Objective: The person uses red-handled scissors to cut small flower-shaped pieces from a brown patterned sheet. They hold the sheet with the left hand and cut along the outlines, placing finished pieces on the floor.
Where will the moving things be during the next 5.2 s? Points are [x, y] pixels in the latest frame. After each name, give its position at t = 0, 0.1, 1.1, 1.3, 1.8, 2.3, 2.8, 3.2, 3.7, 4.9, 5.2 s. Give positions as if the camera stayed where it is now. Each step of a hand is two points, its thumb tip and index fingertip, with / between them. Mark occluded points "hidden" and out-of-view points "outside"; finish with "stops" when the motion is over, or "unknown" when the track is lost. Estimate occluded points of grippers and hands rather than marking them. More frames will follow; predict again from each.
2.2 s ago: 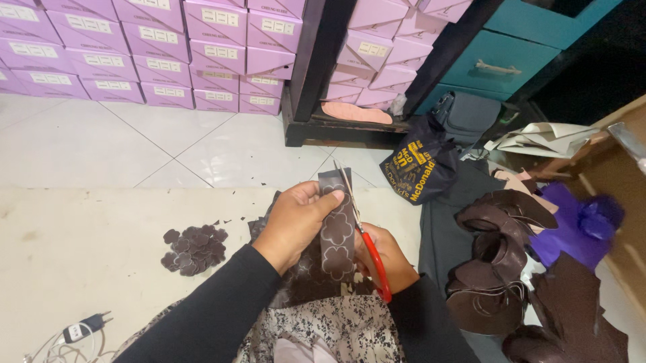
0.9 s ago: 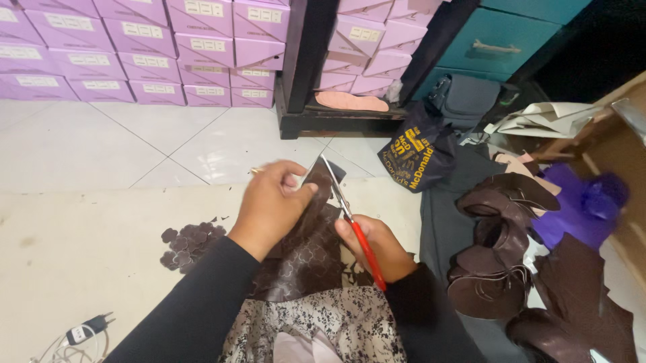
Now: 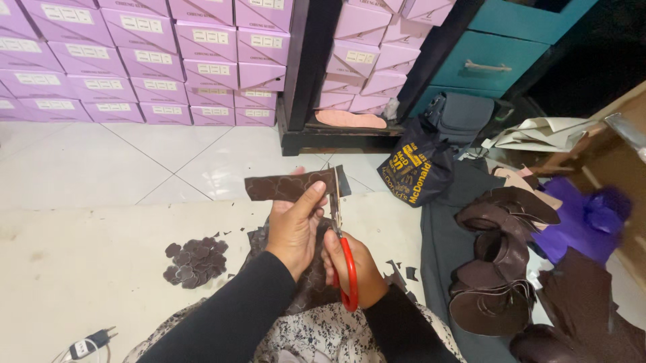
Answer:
left hand: [319, 188]/[309, 176] [324, 189]/[326, 194] [325, 193]/[330, 202] [323, 191]/[328, 198] [320, 189]/[324, 195] [324, 193]/[323, 203] [321, 193]/[322, 199] [319, 194]/[318, 196] [322, 200]/[324, 199] [326, 198]/[330, 203] [331, 198]/[334, 203]
right hand: [330, 234]/[327, 257] [331, 232]/[326, 257] [333, 229]/[328, 251] [334, 228]/[333, 252] [337, 233]/[342, 258] [338, 237]/[338, 256] [341, 239]/[347, 261] [336, 240]/[344, 262] [338, 240]/[344, 262] [343, 237]/[334, 255] [346, 231]/[342, 253]

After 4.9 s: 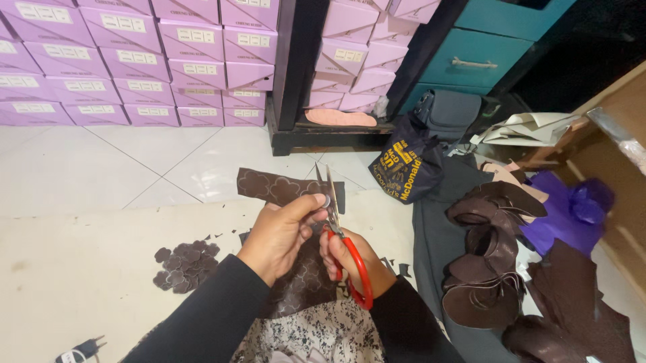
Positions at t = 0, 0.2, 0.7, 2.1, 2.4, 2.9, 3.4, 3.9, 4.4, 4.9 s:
red-handled scissors: [341, 235] [345, 233] [344, 225] [335, 230] [330, 229] [331, 229] [328, 233] stops
brown strip with flower outlines: [290, 191] [293, 191] [306, 198] [279, 174] [277, 182] [275, 179] [269, 177] [268, 180] [268, 180] [267, 174]
left hand: [317, 198]/[321, 203] [322, 197]/[325, 202] [327, 194]/[336, 208] [305, 184]/[305, 189] [312, 189]/[317, 199] [313, 191]/[316, 198] [307, 189]/[312, 192] [305, 190]/[308, 207] [305, 189]/[309, 203] [304, 191]/[310, 196]
right hand: [334, 236]/[326, 254] [337, 230]/[333, 252] [335, 221]/[330, 244] [324, 229]/[325, 252] [320, 228]/[320, 251] [321, 227]/[325, 253] [318, 233]/[319, 256] stops

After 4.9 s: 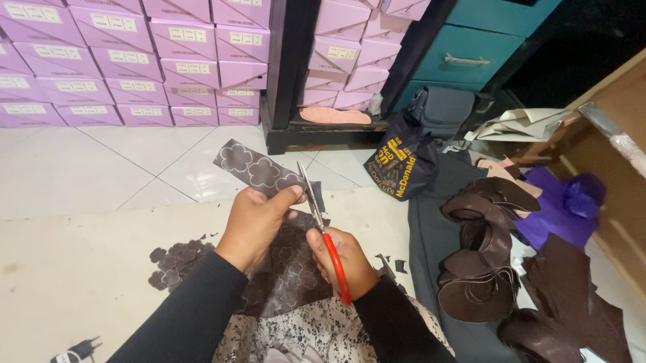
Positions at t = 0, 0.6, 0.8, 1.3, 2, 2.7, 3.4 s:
red-handled scissors: [323, 232] [325, 234] [324, 234] [328, 235] [336, 235] [337, 234] [342, 234]
brown strip with flower outlines: [260, 172] [269, 170] [269, 169] [273, 164] [293, 164] [310, 160] [294, 169]
left hand: [298, 189]/[303, 194] [300, 194]/[303, 197] [299, 194]/[302, 196] [297, 194]/[297, 193] [309, 197]/[304, 180] [307, 192]/[303, 185] [310, 198]/[310, 183]
right hand: [313, 233]/[317, 256] [314, 234]/[320, 260] [314, 235]/[319, 259] [317, 236]/[324, 260] [326, 235]/[333, 257] [327, 236]/[329, 256] [334, 233]/[332, 257]

